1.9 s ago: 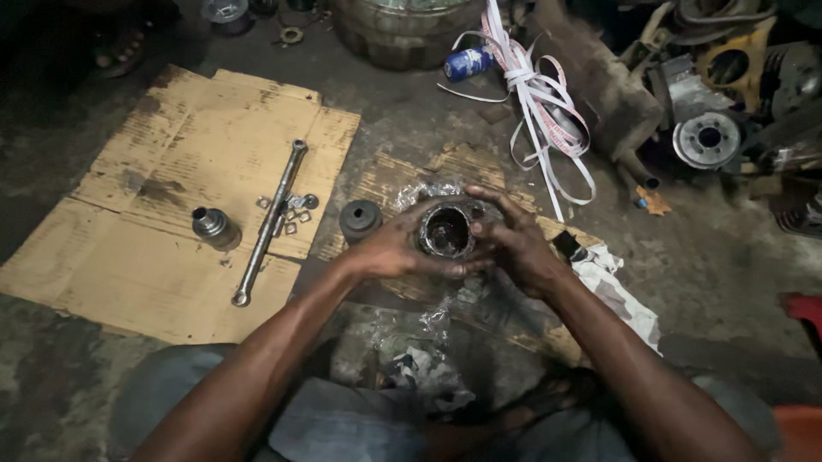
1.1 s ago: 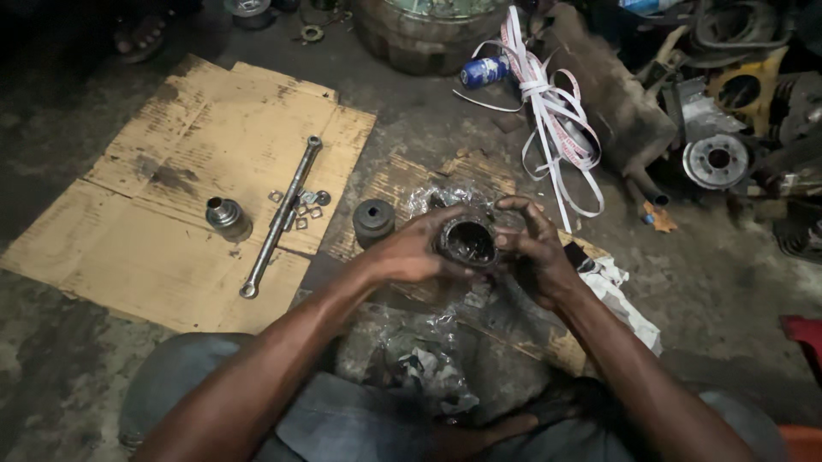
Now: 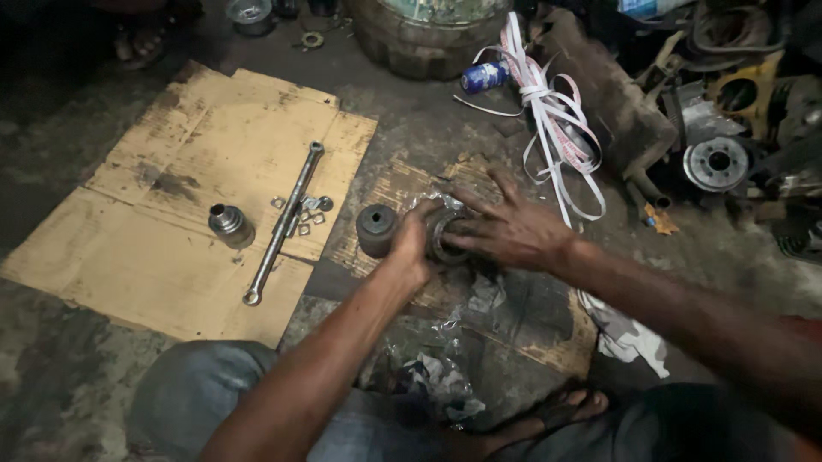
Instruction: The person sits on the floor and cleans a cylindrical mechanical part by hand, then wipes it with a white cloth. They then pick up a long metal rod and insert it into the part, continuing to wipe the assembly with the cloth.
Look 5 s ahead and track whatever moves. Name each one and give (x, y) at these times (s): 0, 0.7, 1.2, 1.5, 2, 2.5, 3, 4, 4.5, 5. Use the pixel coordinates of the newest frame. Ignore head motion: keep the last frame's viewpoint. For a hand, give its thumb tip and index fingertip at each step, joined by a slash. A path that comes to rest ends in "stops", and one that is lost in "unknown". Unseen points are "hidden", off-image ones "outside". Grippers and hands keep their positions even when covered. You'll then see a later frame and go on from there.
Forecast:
ribbed grey-brown rubber boot: (447, 236) (453, 220) (452, 236) (443, 236) (445, 219) (439, 229) (442, 221) (417, 213) stops
left hand: (436, 201)/(460, 206) (432, 191)/(443, 193) (450, 213)/(424, 195) (437, 208)/(437, 200) (425, 194)/(437, 186) (427, 183)/(436, 193) (418, 189)/(430, 187) (383, 191)/(416, 183) (382, 179)/(414, 179) (378, 180)/(412, 178)
right hand: (490, 248)/(441, 236) (485, 230)/(486, 222) (441, 279)/(429, 239) (414, 280)/(422, 248) (439, 257)/(436, 224) (421, 269)/(420, 243) (440, 247)/(440, 218) (493, 282)/(474, 211) (517, 272)/(522, 219) (453, 296)/(462, 240)

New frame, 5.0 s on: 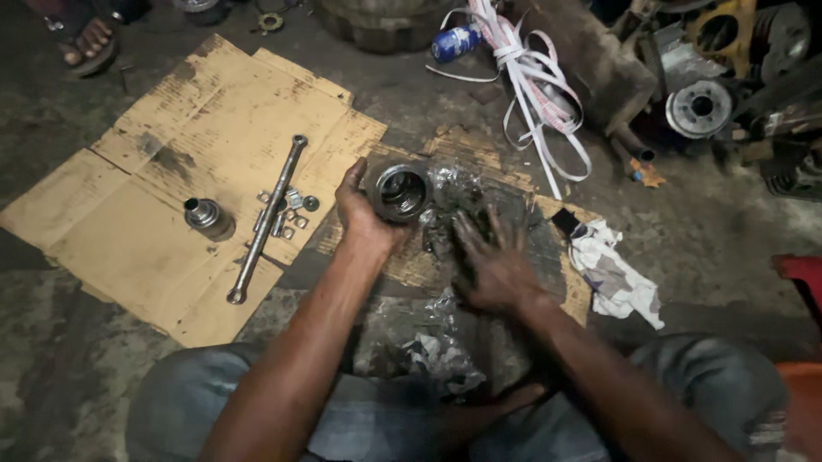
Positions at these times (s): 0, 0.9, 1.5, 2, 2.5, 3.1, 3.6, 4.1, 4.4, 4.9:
ribbed grey-brown rubber boot: (398, 190) (400, 199) (402, 203) (425, 200) (419, 191) (418, 184) (418, 186) (418, 183) (410, 179) (399, 175)
left hand: (358, 162)/(393, 157) (363, 163)/(394, 161) (371, 161)/(414, 167) (391, 162)/(428, 172) (393, 159)/(403, 159) (371, 137)/(409, 140) (374, 137)/(400, 136) (358, 132)/(410, 141) (338, 148)/(401, 138) (336, 130)/(398, 131)
right hand: (446, 275)/(451, 217) (504, 309)/(478, 262) (482, 263)/(493, 229) (480, 227)/(436, 207) (462, 226)/(459, 217) (468, 222)/(467, 218) (431, 260)/(415, 206) (431, 256)/(418, 208) (426, 234)/(403, 199) (414, 257)/(409, 246)

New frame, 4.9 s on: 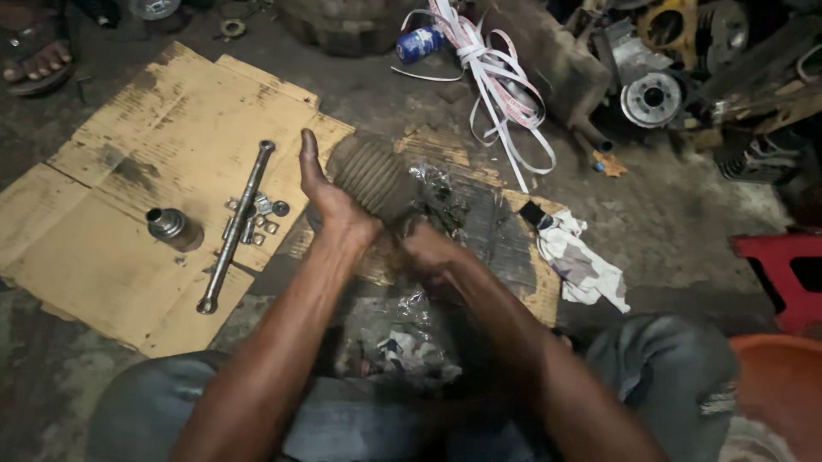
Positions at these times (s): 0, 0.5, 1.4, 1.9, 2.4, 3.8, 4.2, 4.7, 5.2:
ribbed grey-brown rubber boot: (371, 176) (343, 160) (378, 174) (376, 172) (374, 174) (368, 171) (377, 175) (373, 162) (342, 168)
left hand: (302, 133)/(365, 132) (272, 137)/(340, 126) (336, 135)/(367, 135) (349, 137)/(369, 142) (340, 142)/(366, 140) (326, 143)/(344, 137) (346, 134)/(364, 132) (331, 155)/(340, 129) (290, 144)/(334, 136)
right hand: (393, 258)/(387, 247) (435, 233)/(418, 202) (451, 227)/(406, 200) (460, 211)/(410, 189) (449, 231)/(412, 200) (408, 252)/(393, 213) (414, 253)/(394, 212) (411, 280)/(376, 215) (471, 241)/(472, 199)

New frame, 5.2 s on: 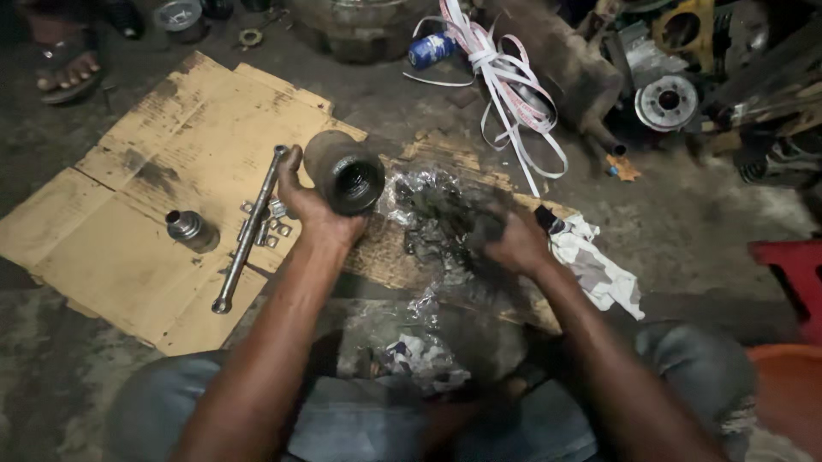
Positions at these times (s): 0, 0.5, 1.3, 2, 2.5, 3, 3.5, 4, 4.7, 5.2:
ribbed grey-brown rubber boot: (344, 172) (361, 187) (367, 190) (400, 210) (392, 241) stops
stained white cloth: (595, 264) (595, 264) (595, 264) (580, 274) (567, 209) (529, 199) (479, 187) (456, 209) (456, 158) (456, 173)
left hand: (294, 148)/(337, 140) (322, 156)/(363, 152) (346, 162)/(399, 160) (425, 238)/(384, 169) (399, 241)/(394, 201) (499, 208)/(485, 188) (495, 183)/(505, 174) (518, 186)/(513, 178) (480, 165)/(475, 158) (493, 188)/(487, 185)
right hand: (475, 244)/(476, 202) (423, 254)/(453, 199) (476, 249)/(483, 211) (547, 220)/(589, 203) (571, 189)/(574, 161) (524, 139)/(525, 116) (557, 106)/(559, 84) (483, 176)/(481, 131) (518, 213)/(535, 130) (496, 229)/(496, 207)

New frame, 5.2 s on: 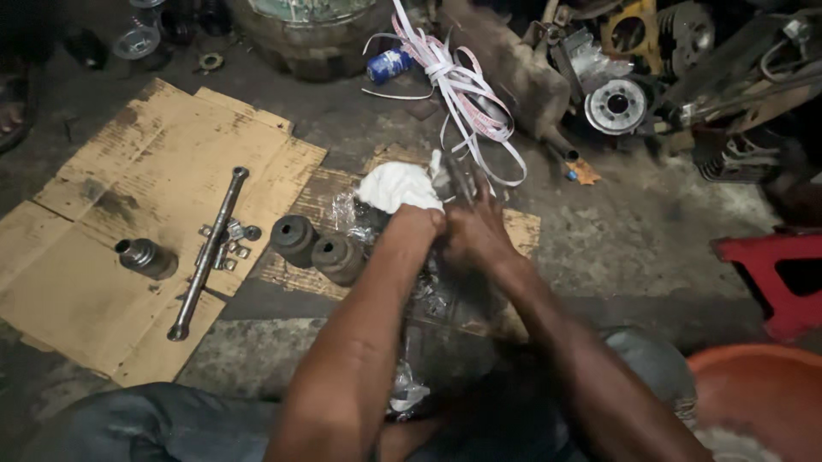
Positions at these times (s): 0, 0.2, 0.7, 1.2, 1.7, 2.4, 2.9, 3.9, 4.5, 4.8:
stained white cloth: (401, 187) (402, 185) (392, 182) (384, 171) (413, 180) (422, 193) (518, 218) (503, 194) (491, 172) (444, 187)
left hand: (449, 199)/(445, 196) (452, 190)/(446, 186) (424, 174)/(420, 174) (429, 164)/(428, 165) (440, 149)/(444, 151) (443, 158)/(455, 161) (482, 174)/(495, 180) (506, 159)/(492, 168) (434, 151)/(487, 150) (370, 146)/(420, 127)
right hand: (447, 241)/(447, 219) (447, 247)/(436, 204) (414, 250)/(419, 248) (434, 250)/(421, 209) (451, 180)/(447, 134) (431, 173)/(433, 142) (458, 200)/(464, 179) (473, 198)/(482, 184) (505, 152)/(504, 133) (445, 193)/(456, 166)

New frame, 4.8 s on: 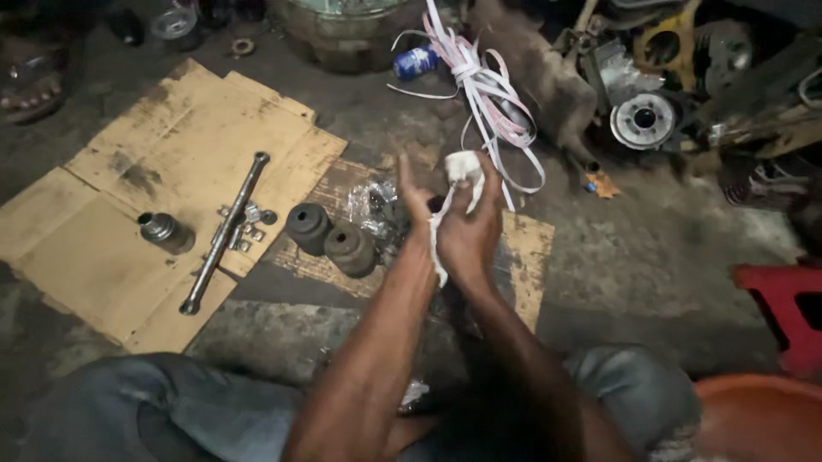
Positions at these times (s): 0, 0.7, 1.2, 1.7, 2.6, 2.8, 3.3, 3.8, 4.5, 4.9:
ribbed grey-brown rubber boot: (349, 250) (349, 250) (349, 250) (349, 250) (354, 231) (357, 265) (406, 247) (390, 244) (415, 240) (387, 241)
stained white cloth: (460, 186) (465, 174) (509, 170) (502, 180) (390, 205) (389, 231) (421, 211) (466, 175) (467, 210) (394, 226)
left hand: (389, 140)/(441, 126) (394, 120)/(442, 98) (382, 166)/(464, 141) (467, 225)/(490, 233) (359, 208)/(365, 195) (369, 244)/(386, 241) (409, 271)/(419, 245) (368, 272)/(384, 213) (408, 256)/(415, 226) (398, 263)/(402, 220)
right hand: (459, 193)/(474, 168) (457, 167)/(484, 144) (518, 166)/(525, 152) (525, 170)/(531, 153) (389, 229)/(408, 169) (389, 248)/(384, 213) (421, 205)/(420, 199) (457, 170)/(465, 157) (447, 213)/(460, 208) (403, 230)/(397, 195)

